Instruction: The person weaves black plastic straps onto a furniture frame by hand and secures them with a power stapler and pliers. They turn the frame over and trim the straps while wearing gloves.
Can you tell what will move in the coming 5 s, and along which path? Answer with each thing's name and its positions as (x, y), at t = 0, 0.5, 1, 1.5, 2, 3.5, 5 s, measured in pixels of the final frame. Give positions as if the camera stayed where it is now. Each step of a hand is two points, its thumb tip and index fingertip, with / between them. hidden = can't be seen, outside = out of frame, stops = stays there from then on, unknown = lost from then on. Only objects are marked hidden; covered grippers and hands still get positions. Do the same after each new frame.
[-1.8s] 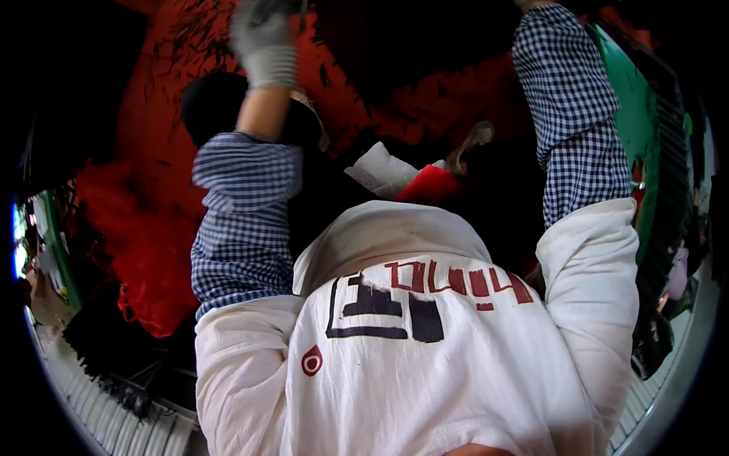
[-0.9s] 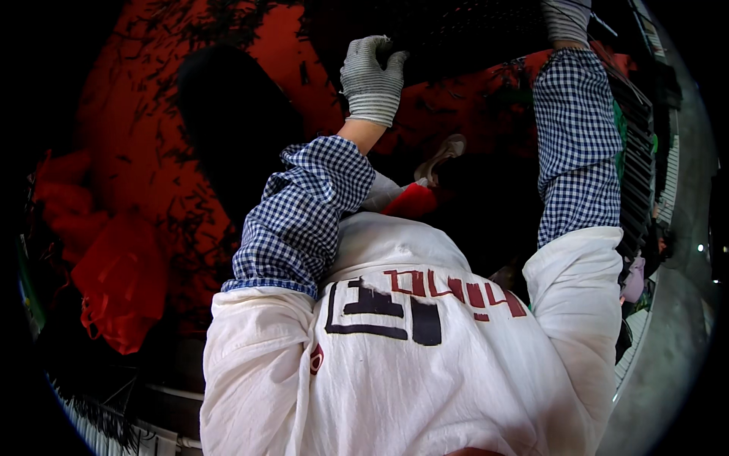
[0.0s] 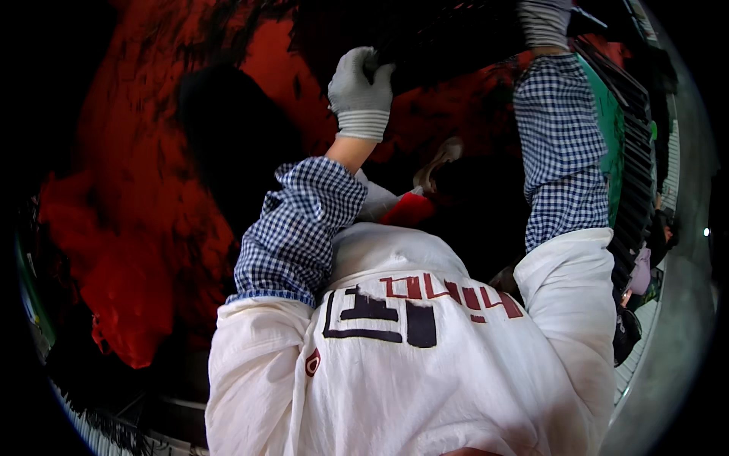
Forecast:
black woven furniture frame: (427, 36) (428, 37) (405, 55) (371, 40) (354, 61) (377, 92) (371, 91)
left hand: (383, 65)/(364, 55) (394, 73)/(383, 61) (365, 17)/outside (334, 48)/(314, 18) outside (362, 96)/(366, 70) (365, 139)/(359, 114)
right hand: outside outside/(490, 3) outside/(445, 31) outside/(419, 9) (397, 26)/(412, 22) (393, 102)/(394, 77) (390, 161)/(380, 146)

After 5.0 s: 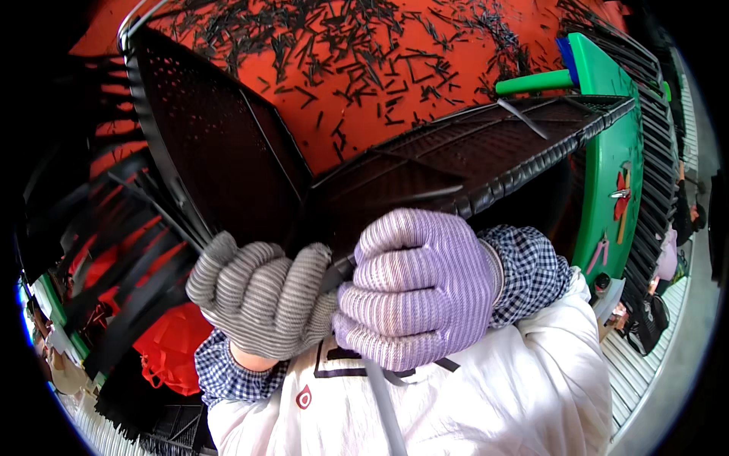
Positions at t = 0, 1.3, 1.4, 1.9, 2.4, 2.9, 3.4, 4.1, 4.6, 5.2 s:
black woven furniture frame: (325, 205) (369, 205) (383, 205) (431, 205) (426, 220) (432, 223) (423, 234) (392, 217) (359, 227) (410, 221)
left hand: (332, 269)/(316, 240) (339, 205)/(350, 164) (349, 203)/(363, 163) (409, 194)/(430, 161) (434, 187)/(450, 142) (411, 201)/(422, 170) (417, 204)/(422, 174) (366, 208)/(354, 202) (343, 217)/(333, 207) (388, 211)/(383, 206)
right hand: (359, 330)/(340, 326) (317, 114)/(342, 109) (321, 87)/(339, 73) (449, 242)/(439, 238) (458, 214)/(434, 217) (456, 204)/(456, 201) (455, 221)/(451, 216) (472, 169)/(478, 141) (441, 187)/(457, 146) (430, 190)/(443, 165)

